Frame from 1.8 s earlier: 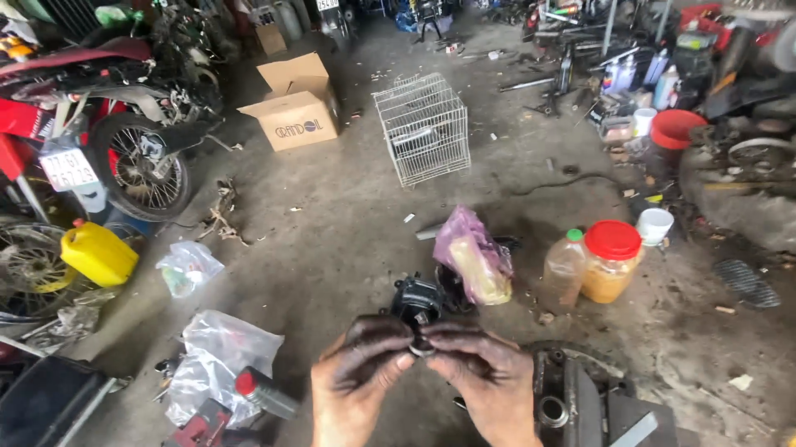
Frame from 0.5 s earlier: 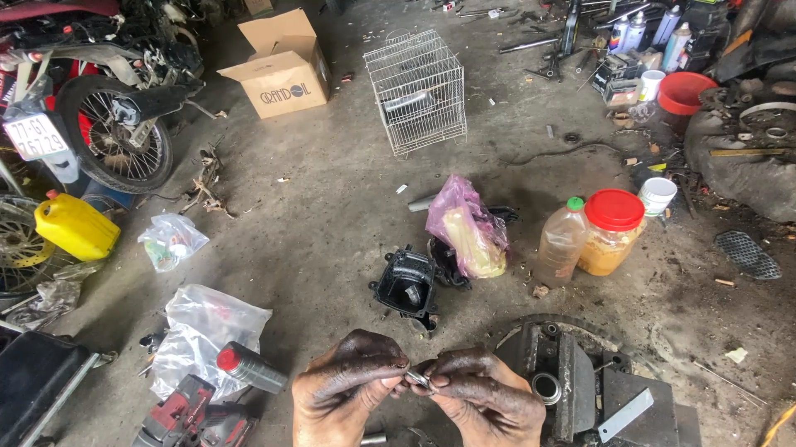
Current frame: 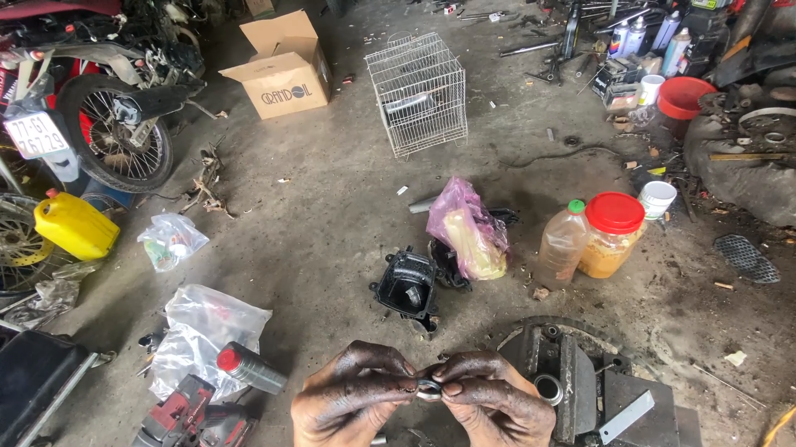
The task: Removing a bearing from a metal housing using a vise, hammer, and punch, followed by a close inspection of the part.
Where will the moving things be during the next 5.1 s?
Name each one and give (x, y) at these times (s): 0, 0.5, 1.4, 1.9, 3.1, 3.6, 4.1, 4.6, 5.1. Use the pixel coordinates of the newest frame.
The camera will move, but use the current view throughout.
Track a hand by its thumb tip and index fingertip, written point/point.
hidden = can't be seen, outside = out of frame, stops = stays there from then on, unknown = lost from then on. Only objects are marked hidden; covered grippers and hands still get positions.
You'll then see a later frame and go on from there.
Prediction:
small round oil seal: (427, 387) (422, 391) (420, 402) (426, 403) (434, 401) (421, 382) (426, 363) (423, 364) (415, 365)
left hand: (405, 401)/(417, 387) (409, 393)/(411, 382) (401, 409)/(406, 399) (413, 415)/(416, 400) (415, 424)/(421, 408) (404, 395)/(402, 378) (416, 375)/(411, 361) (421, 380)/(422, 365) (408, 376)/(410, 366)
right hand: (448, 399)/(444, 395) (431, 422)/(439, 392) (483, 425)/(446, 395) (446, 405)/(441, 397) (437, 405)/(450, 395) (431, 401)/(445, 367) (437, 387)/(444, 362) (435, 382)/(436, 371) (425, 381)/(426, 372)

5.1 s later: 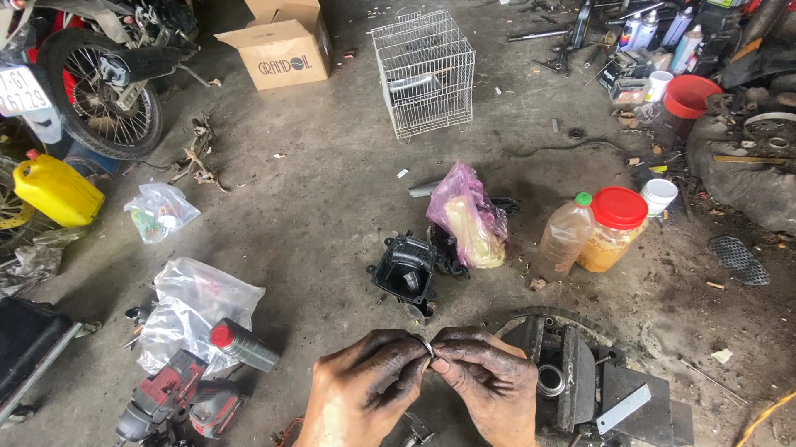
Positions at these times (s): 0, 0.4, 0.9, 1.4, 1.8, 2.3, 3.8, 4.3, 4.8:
left hand: (421, 359)/(425, 349) (409, 359)/(417, 345) (418, 370)/(418, 352) (414, 376)/(421, 361) (421, 380)/(424, 358) (407, 361)/(406, 350) unknown
right hand: (434, 364)/(435, 356) (426, 365)/(428, 353) (427, 370)/(431, 334) (426, 379)/(428, 346) (432, 380)/(435, 349) (463, 340)/(452, 317) unknown

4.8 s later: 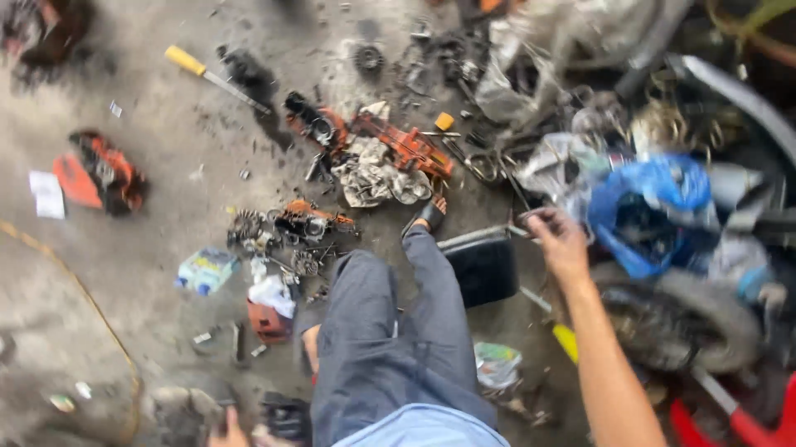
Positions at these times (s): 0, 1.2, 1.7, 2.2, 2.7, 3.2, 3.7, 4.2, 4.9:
small round oil seal: hidden (319, 255) (323, 258) (319, 237) (343, 247) (336, 241) (347, 224) stops
orange and grey crankcase half: (313, 223) (313, 223) (298, 212) (311, 229) (341, 226) (333, 234) (338, 224) stops
left hand: (232, 403)/(222, 415) (318, 259)/(319, 258) (323, 261)/(323, 260) (319, 239)/(317, 235) (342, 250)/(344, 247) (336, 243)/(335, 242) (348, 228)/(347, 228) stops
right hand: (530, 218)/(530, 217) (319, 202)/(323, 208) (318, 227)/(321, 219) (317, 221)/(325, 225) (352, 214)/(360, 211) (340, 232)/(345, 216) (350, 215)/(351, 211) (349, 216)/(349, 210) (339, 210)/(350, 213)

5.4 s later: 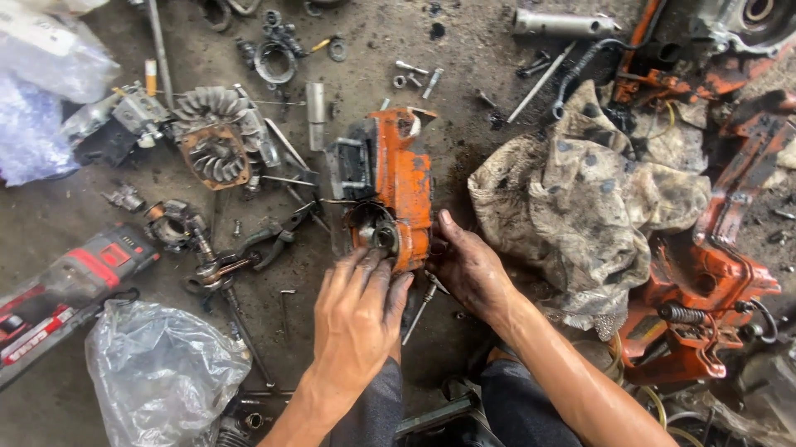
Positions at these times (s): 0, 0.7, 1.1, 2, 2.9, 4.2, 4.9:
small round oil seal: (378, 237) (406, 237) (409, 237) (414, 236) (414, 236) hidden hidden
orange and grey crankcase half: (386, 199) (396, 205) (398, 204) (404, 205) (401, 203) (302, 241) (364, 252)
left hand: (411, 279)/(389, 261) (452, 290)/(426, 255) (456, 288)/(431, 255) (462, 289)/(437, 254) (461, 286)/(436, 256) (255, 354)/(227, 324) (294, 359)/(291, 329)
right hand: (445, 215)/(415, 228) (453, 219)/(430, 213) (455, 214)/(422, 218) (458, 214)/(430, 212) (455, 215)/(423, 219) (426, 275)/(453, 228) (459, 239)/(415, 213)

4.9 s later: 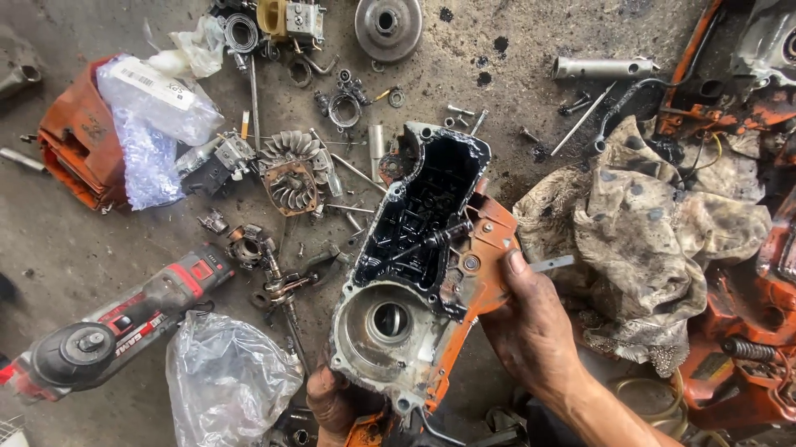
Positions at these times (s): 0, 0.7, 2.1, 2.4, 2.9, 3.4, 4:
orange and grey crankcase half: (417, 273) (446, 271) (443, 300) (439, 306) (437, 303) stops
left hand: (346, 375)/(343, 346) (341, 382)/(382, 287) (367, 335)/(407, 301) (368, 335)/(406, 322) (360, 337)/(392, 330) (361, 334)/(393, 324) (367, 338)/(405, 318)
right hand: (512, 257)/(469, 235) (534, 248)/(492, 227) (520, 255)/(473, 236) (517, 258)/(467, 229) (517, 258)/(471, 234) stops

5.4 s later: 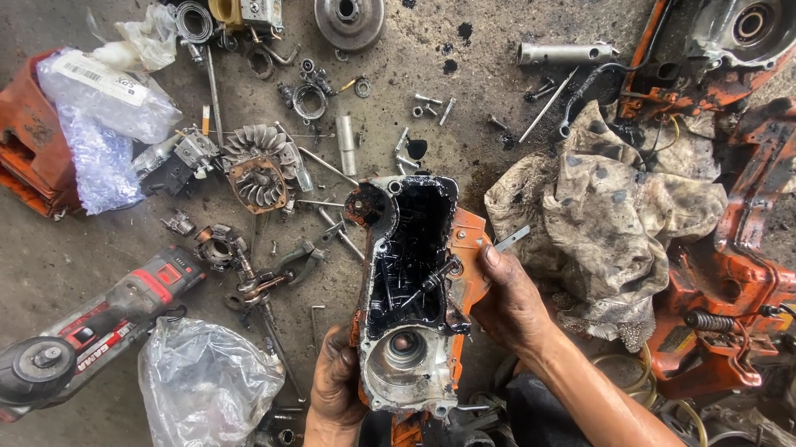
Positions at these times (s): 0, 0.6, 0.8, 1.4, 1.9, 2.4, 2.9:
orange and grey crankcase half: (412, 294) (411, 303) (412, 305) (414, 316) stops
left hand: (350, 356)/(364, 332) (358, 365)/(380, 318) (359, 365)/(386, 321) (361, 384)/(380, 361) (341, 360)/(363, 344) (346, 367)/(361, 352) (343, 367)/(360, 348)
right hand: (486, 252)/(445, 240) (484, 257)/(445, 255) (483, 257)/(443, 247) (482, 265)/(441, 265) (482, 263)/(443, 266) (483, 263)/(440, 266) (480, 265)/(436, 265)

